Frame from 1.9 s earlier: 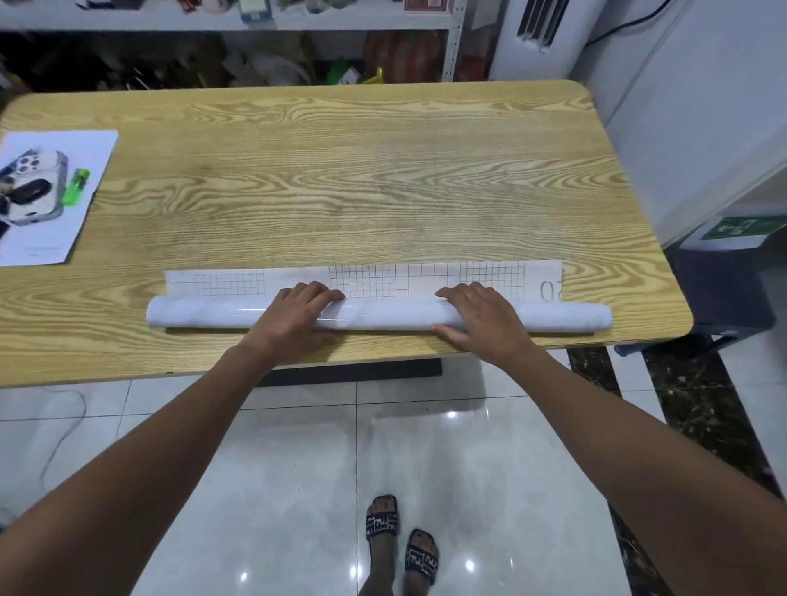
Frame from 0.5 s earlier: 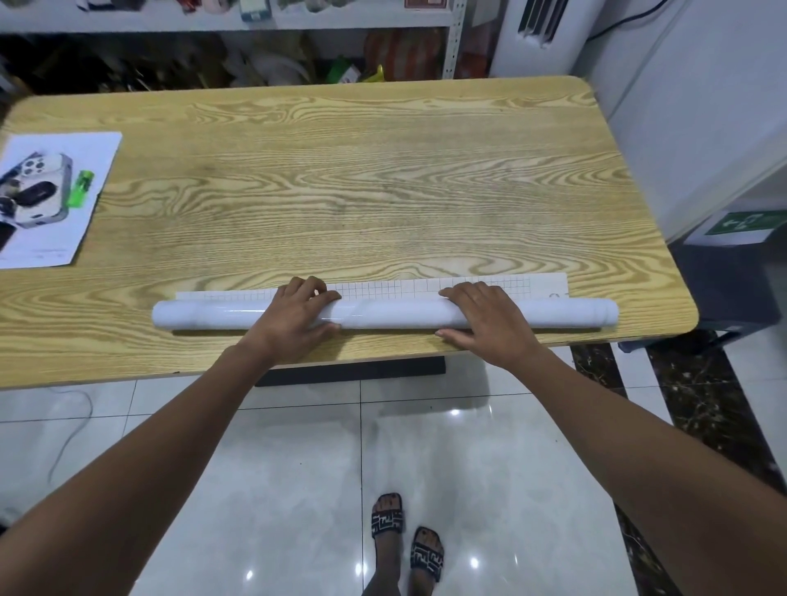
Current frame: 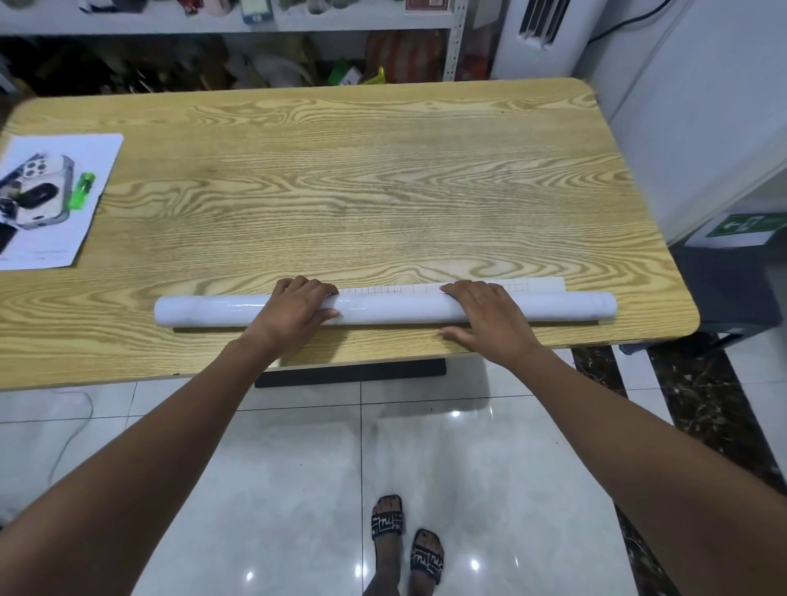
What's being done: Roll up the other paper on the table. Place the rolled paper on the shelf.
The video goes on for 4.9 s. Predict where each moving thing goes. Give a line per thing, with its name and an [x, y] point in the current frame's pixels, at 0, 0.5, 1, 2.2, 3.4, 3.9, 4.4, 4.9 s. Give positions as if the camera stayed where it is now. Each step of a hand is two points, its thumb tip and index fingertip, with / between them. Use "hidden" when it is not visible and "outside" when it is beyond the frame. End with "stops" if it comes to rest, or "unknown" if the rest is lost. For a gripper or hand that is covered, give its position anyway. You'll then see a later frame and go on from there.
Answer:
white glossy paper roll: [386, 308] [386, 309] [388, 310] [383, 287] [389, 281] [399, 239] [463, 146] [468, 44]
left hand: [340, 309]/[331, 292] [340, 307]/[333, 295] [344, 330]/[340, 290] [344, 288]/[343, 268] [344, 287]/[343, 262] [350, 245]/[347, 220] [385, 157]/[386, 108] [354, 55]/outside
right hand: [441, 332]/[447, 290] [443, 324]/[451, 294] [446, 314]/[452, 290] [433, 286]/[438, 270] [442, 292]/[453, 264] [462, 261]/[479, 229] [562, 175]/[572, 116] [633, 97]/[644, 18]

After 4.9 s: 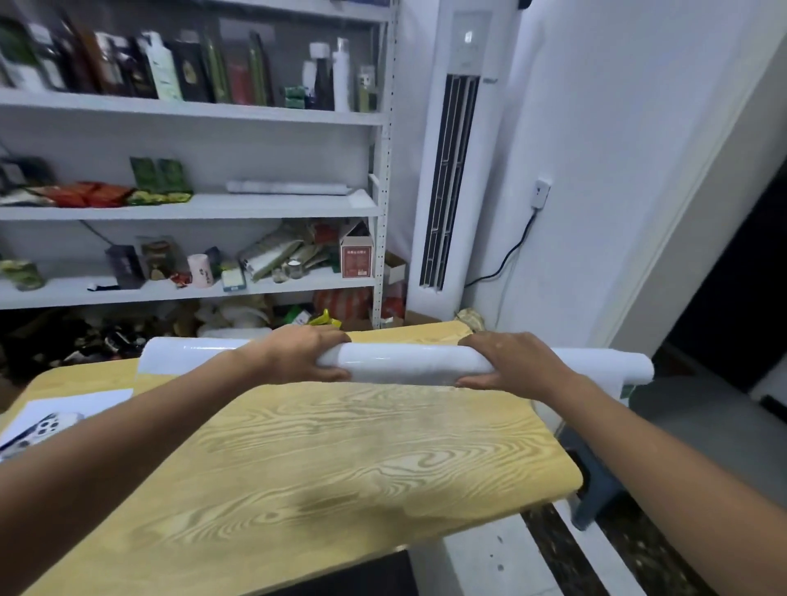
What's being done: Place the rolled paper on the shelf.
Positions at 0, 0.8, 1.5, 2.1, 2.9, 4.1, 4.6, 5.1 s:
white glossy paper roll: [396, 364] [246, 353] outside outside outside [85, 171] [151, 163] [197, 164]
left hand: [357, 377]/[352, 342] [158, 362]/[213, 303] outside outside outside [61, 174]/[74, 164] [124, 162]/[142, 159] [180, 165]/[190, 159]
right hand: [456, 381]/[457, 346] [309, 404]/[348, 347] outside outside outside [102, 181]/[120, 171] [167, 172]/[180, 163] [209, 169]/[221, 161]

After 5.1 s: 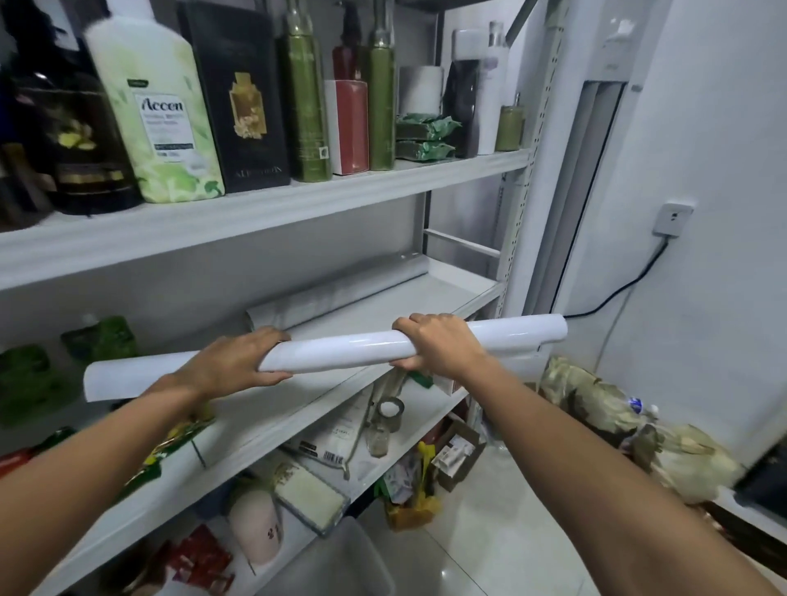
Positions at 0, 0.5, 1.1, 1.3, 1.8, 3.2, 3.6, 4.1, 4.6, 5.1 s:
white glossy paper roll: [337, 351] [355, 320] [378, 299] [372, 304] [365, 307] [372, 300] [379, 301] [387, 305] [383, 306] [363, 300]
left hand: [293, 372]/[292, 340] [324, 337]/[318, 318] [357, 319]/[345, 304] [352, 324]/[339, 308] [348, 323]/[335, 309] [366, 305]/[339, 292] [372, 309]/[350, 294] [381, 328]/[363, 299] [370, 341]/[360, 307] [348, 328]/[343, 298]
right hand: [391, 359]/[401, 326] [397, 323]/[400, 298] [409, 306]/[405, 284] [401, 309]/[397, 288] [389, 312]/[386, 293] [385, 292]/[377, 280] [394, 291]/[385, 282] [407, 300]/[398, 290] [409, 311]/[400, 293] [392, 303]/[382, 288]

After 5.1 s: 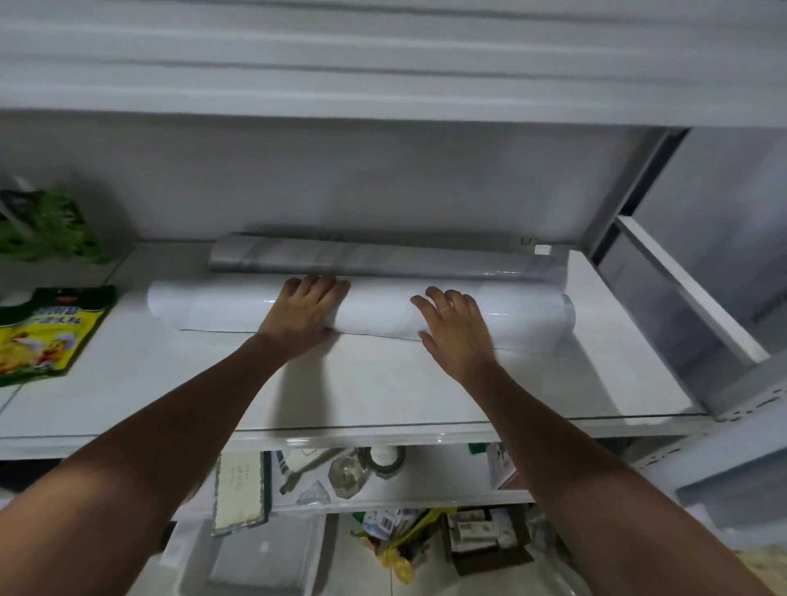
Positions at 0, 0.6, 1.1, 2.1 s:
white glossy paper roll: [366, 308] [364, 315] [361, 333] [344, 363]
left hand: [321, 340]/[338, 290] [333, 350]/[334, 292] [326, 345]/[332, 290] [313, 364]/[320, 293]
right hand: [425, 334]/[422, 301] [416, 349]/[421, 307] [415, 343]/[418, 297] [398, 366]/[404, 309]

